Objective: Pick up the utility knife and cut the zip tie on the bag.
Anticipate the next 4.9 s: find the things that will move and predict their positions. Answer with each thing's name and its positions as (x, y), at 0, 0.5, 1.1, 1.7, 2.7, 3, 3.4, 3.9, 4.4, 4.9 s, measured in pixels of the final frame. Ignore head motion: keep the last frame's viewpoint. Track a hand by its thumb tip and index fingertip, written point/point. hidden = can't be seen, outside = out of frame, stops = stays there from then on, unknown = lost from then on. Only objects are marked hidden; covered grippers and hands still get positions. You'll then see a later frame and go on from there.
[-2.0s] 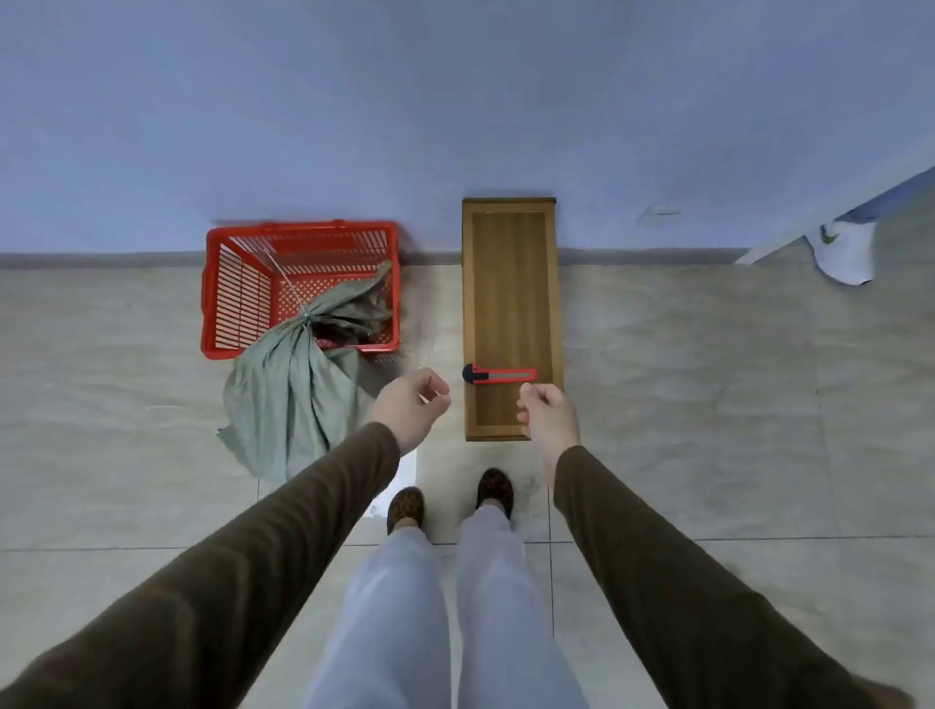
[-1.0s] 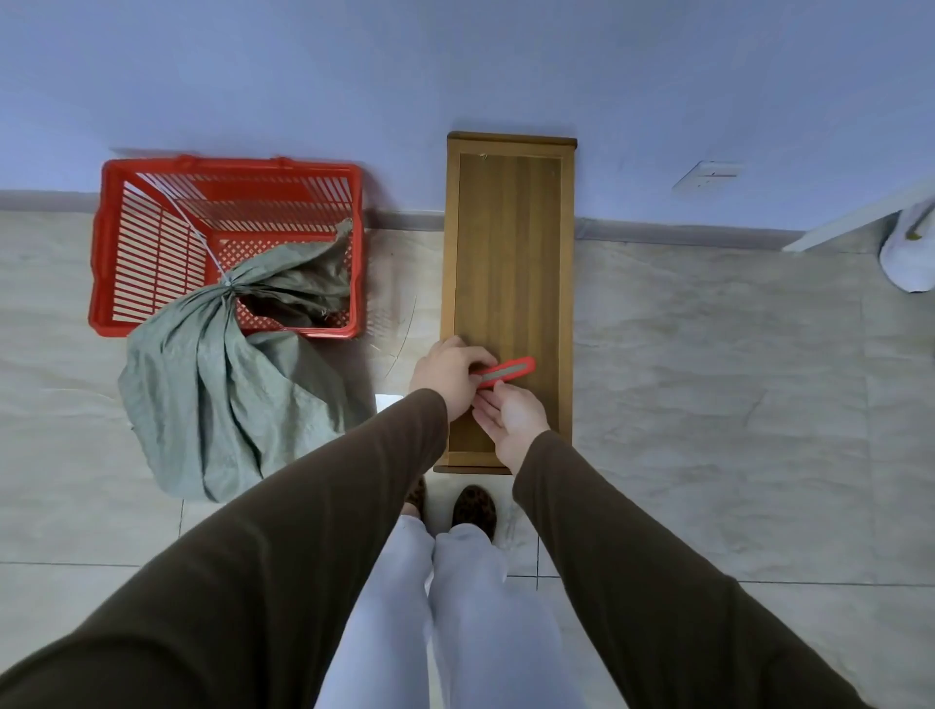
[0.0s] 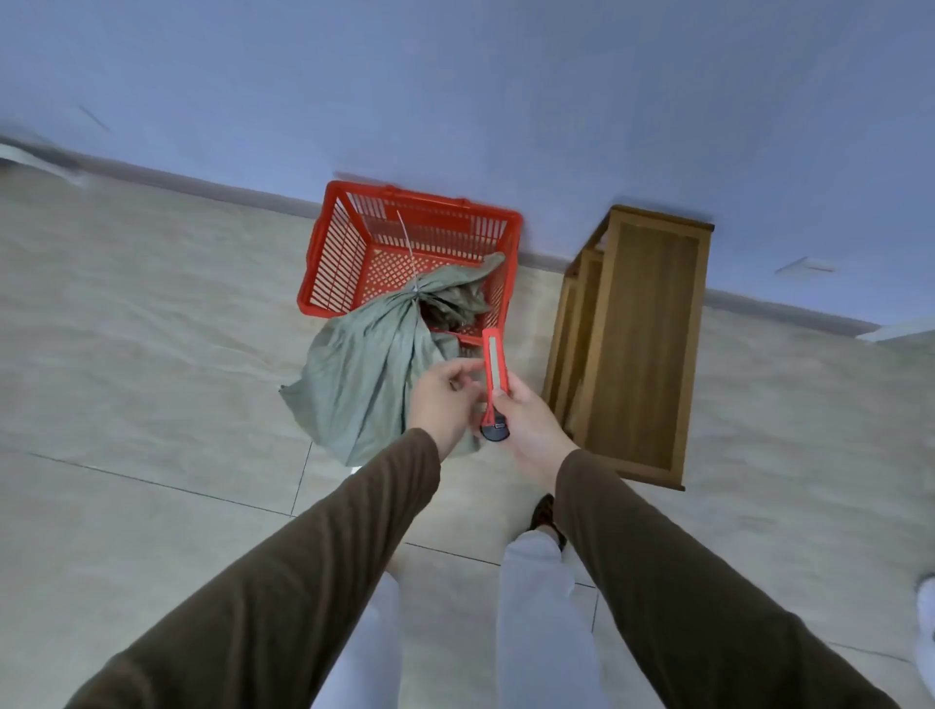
red utility knife: (494, 383) (409, 391) (413, 399) (421, 326) (365, 335) (371, 336) (363, 330) (357, 347) (366, 340) (357, 335)
green woven sack: (380, 363) (380, 363) (380, 363) (398, 378) (359, 369) (365, 381) (370, 377) (370, 381) stops
white zip tie: (409, 251) (409, 251) (409, 251) (409, 251) (389, 272) (392, 254) (391, 265) (397, 274) (400, 274) (392, 265)
left hand: (470, 385)/(482, 365) (358, 382)/(372, 380) (367, 380)/(377, 381) (373, 305)/(366, 294) (341, 320)/(333, 288) (352, 330)/(352, 308) (346, 318)/(328, 293) (345, 321)/(330, 302) (351, 322)/(337, 301) (351, 324)/(336, 308)
right hand: (492, 386)/(484, 363) (410, 404)/(401, 385) (413, 402)/(408, 396) (407, 323)/(408, 322) (345, 326)/(340, 330) (352, 331)/(346, 327) (357, 327)/(357, 344) (345, 342)/(350, 351) (352, 335)/(362, 343) (349, 328)/(359, 348)

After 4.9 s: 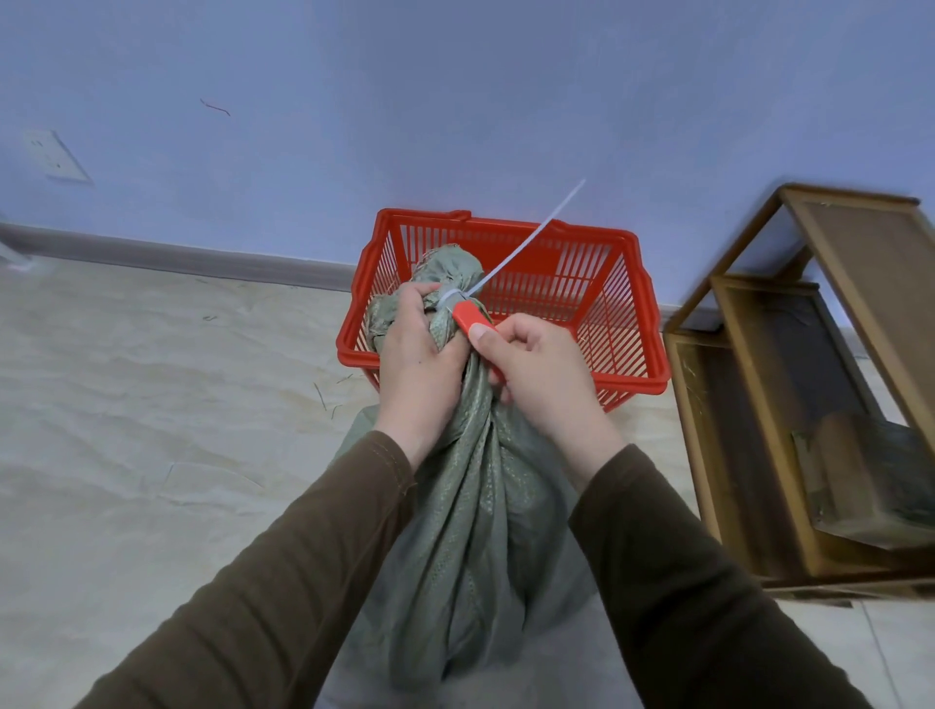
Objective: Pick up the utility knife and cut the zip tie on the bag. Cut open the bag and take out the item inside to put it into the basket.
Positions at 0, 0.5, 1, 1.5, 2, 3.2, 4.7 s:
red utility knife: (486, 341) (502, 391) (514, 384) (572, 391) (511, 399) (555, 361) (771, 195)
green woven sack: (465, 482) (464, 496) (455, 505) (435, 494) (454, 496) (451, 488) (528, 189)
white zip tie: (511, 256) (532, 288) (536, 338) (485, 319) (530, 292) (323, 282) hidden
left hand: (471, 325)/(445, 295) (469, 353)/(460, 332) (456, 350)/(468, 326) (407, 352)/(400, 328) (459, 340)/(447, 312) (207, 344)/(236, 316) (433, 260)/(418, 194)
right hand: (476, 323)/(492, 363) (471, 354)/(474, 374) (491, 357)/(487, 386) (548, 347)/(541, 370) (473, 366)/(474, 394) (514, 316)/(523, 314) (657, 95)/(692, 126)

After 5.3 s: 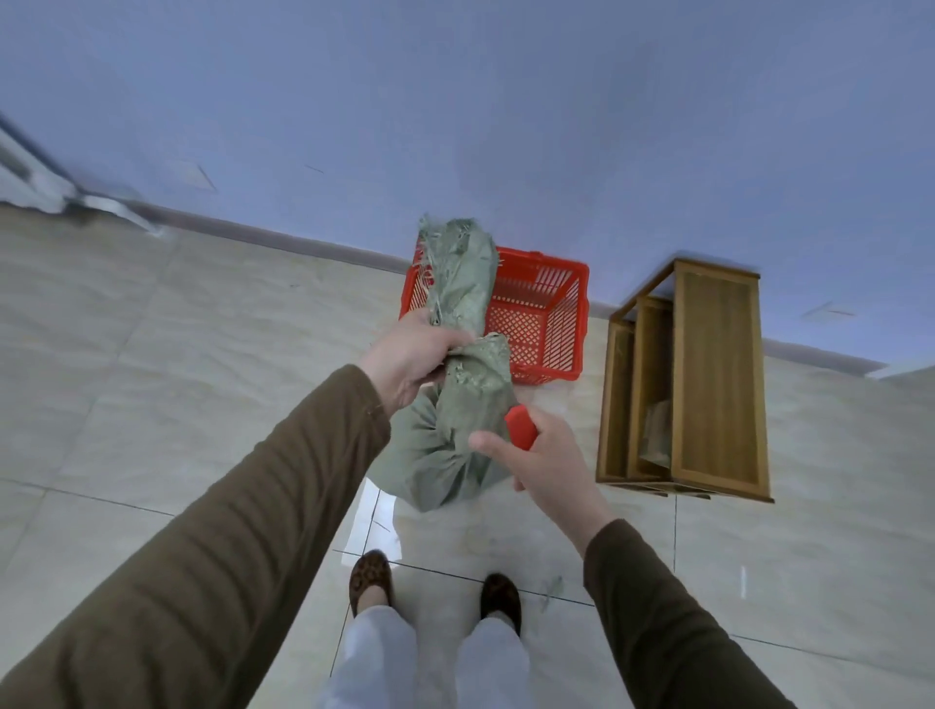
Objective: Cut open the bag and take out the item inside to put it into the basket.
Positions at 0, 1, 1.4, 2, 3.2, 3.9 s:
red utility knife: (523, 431) (541, 439) (559, 458) (566, 446) (550, 462) (528, 458)
green woven sack: (450, 380) (478, 418) (471, 409) (473, 393) (489, 380) (486, 390)
left hand: (471, 343)/(474, 331) (491, 443)/(533, 473) (464, 430)/(483, 435) (414, 449)/(375, 400) (479, 422)/(474, 438) (496, 459)/(493, 460)
right hand: (468, 428)/(485, 423) (491, 421)/(500, 432) (511, 400)/(506, 425) (522, 405)/(524, 405) (563, 463)/(548, 460) (529, 460)/(529, 451)

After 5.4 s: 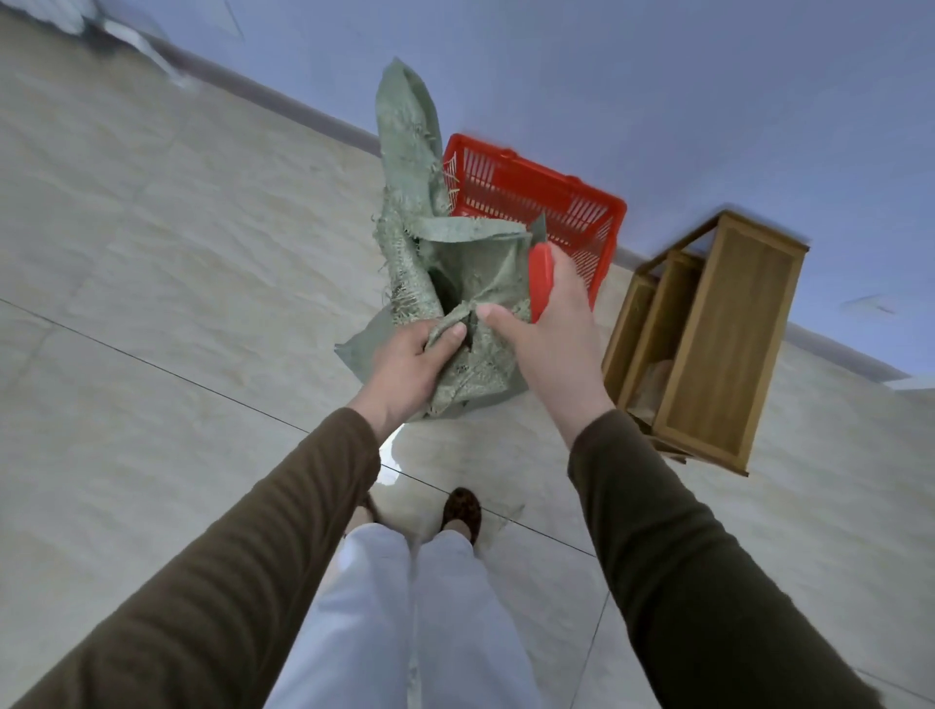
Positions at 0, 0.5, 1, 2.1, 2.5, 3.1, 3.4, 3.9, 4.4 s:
red utility knife: (541, 289) (583, 265) (500, 364) (501, 343) (530, 296) (501, 252) (521, 277) (637, 269) (544, 273)
green woven sack: (453, 285) (453, 281) (460, 280) (461, 276) (463, 276) (436, 289) (458, 302) (493, 318) (485, 327)
left hand: (464, 327)/(456, 358) (444, 315)/(455, 326) (456, 318)/(456, 334) (482, 349)/(485, 310) (492, 328)/(494, 342) (519, 382)/(504, 352) (468, 259)/(425, 276) (453, 281)/(464, 278) (473, 311)/(481, 312)
right hand: (485, 302)/(543, 245) (545, 268)/(584, 228) (508, 368)/(508, 364) (502, 346)/(501, 331) (542, 290)/(542, 285) (459, 280)/(489, 264) (475, 282)/(493, 302) (569, 274)/(623, 250) (510, 274)/(523, 296)

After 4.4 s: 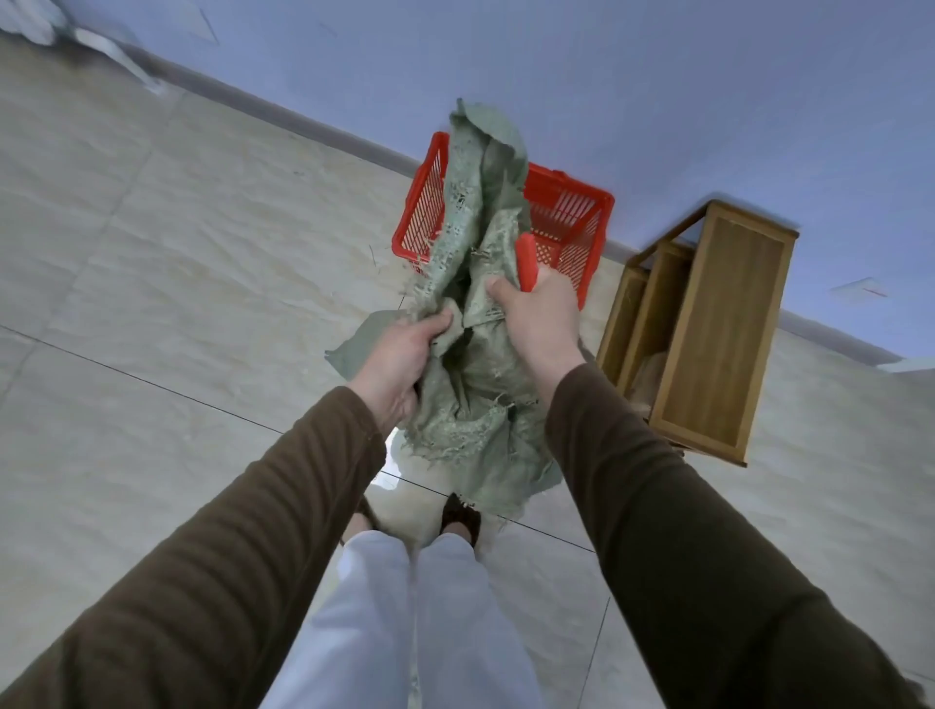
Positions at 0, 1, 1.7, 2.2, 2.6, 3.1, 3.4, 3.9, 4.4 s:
red utility knife: (527, 270) (479, 367) (479, 341) (488, 339) (486, 341) (504, 342) (511, 365) (554, 292) (631, 293)
green woven sack: (470, 329) (479, 307) (481, 298) (485, 304) (491, 302) (508, 316) (525, 308) (484, 329) (496, 328)
left hand: (457, 313)/(466, 314) (441, 295)/(460, 305) (448, 296)/(467, 311) (451, 302)/(466, 308) (444, 320)/(466, 313) (476, 327)/(488, 331) (484, 276)/(498, 285) (439, 334)/(455, 330) (395, 272)/(415, 258)
right hand: (493, 274)/(507, 296) (482, 375)/(487, 389) (490, 353)/(488, 357) (500, 358)/(497, 355) (479, 345)/(481, 353) (501, 337)/(499, 357) (503, 370)/(512, 391) (522, 265)/(538, 270) (619, 252)/(611, 260)

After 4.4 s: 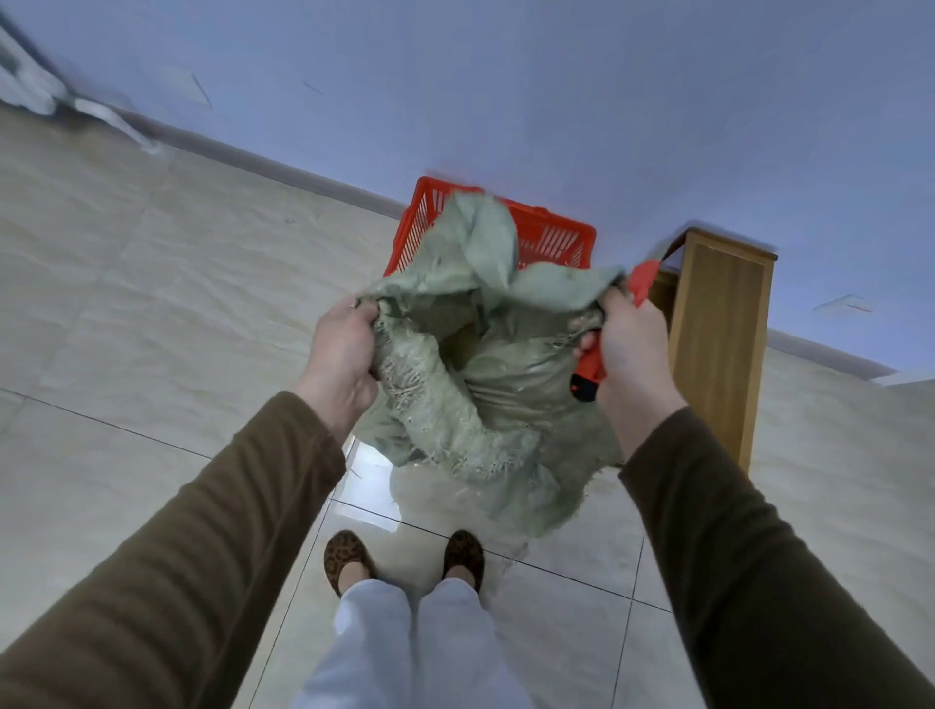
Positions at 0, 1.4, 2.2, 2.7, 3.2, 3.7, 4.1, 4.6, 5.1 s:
red utility knife: (614, 325) (544, 288) (506, 321) (512, 348) (591, 368) (523, 271) outside (804, 334) outside
green woven sack: (482, 365) (478, 371) (460, 373) (449, 361) (443, 344) (455, 313) (525, 348) (695, 304) (622, 253)
left hand: (380, 315)/(399, 301) (420, 296)/(439, 285) (412, 274)/(445, 287) (427, 288)/(446, 286) (411, 304)/(414, 301) (509, 379)/(518, 315) (532, 183)/(535, 157) unknown
right hand: (598, 285)/(591, 293) (483, 280)/(504, 283) (469, 324)/(484, 309) (471, 328)/(491, 339) (520, 363)/(568, 315) (495, 316)/(535, 316) (820, 136)/(846, 55) outside/(677, 99) (878, 46)/(834, 35)

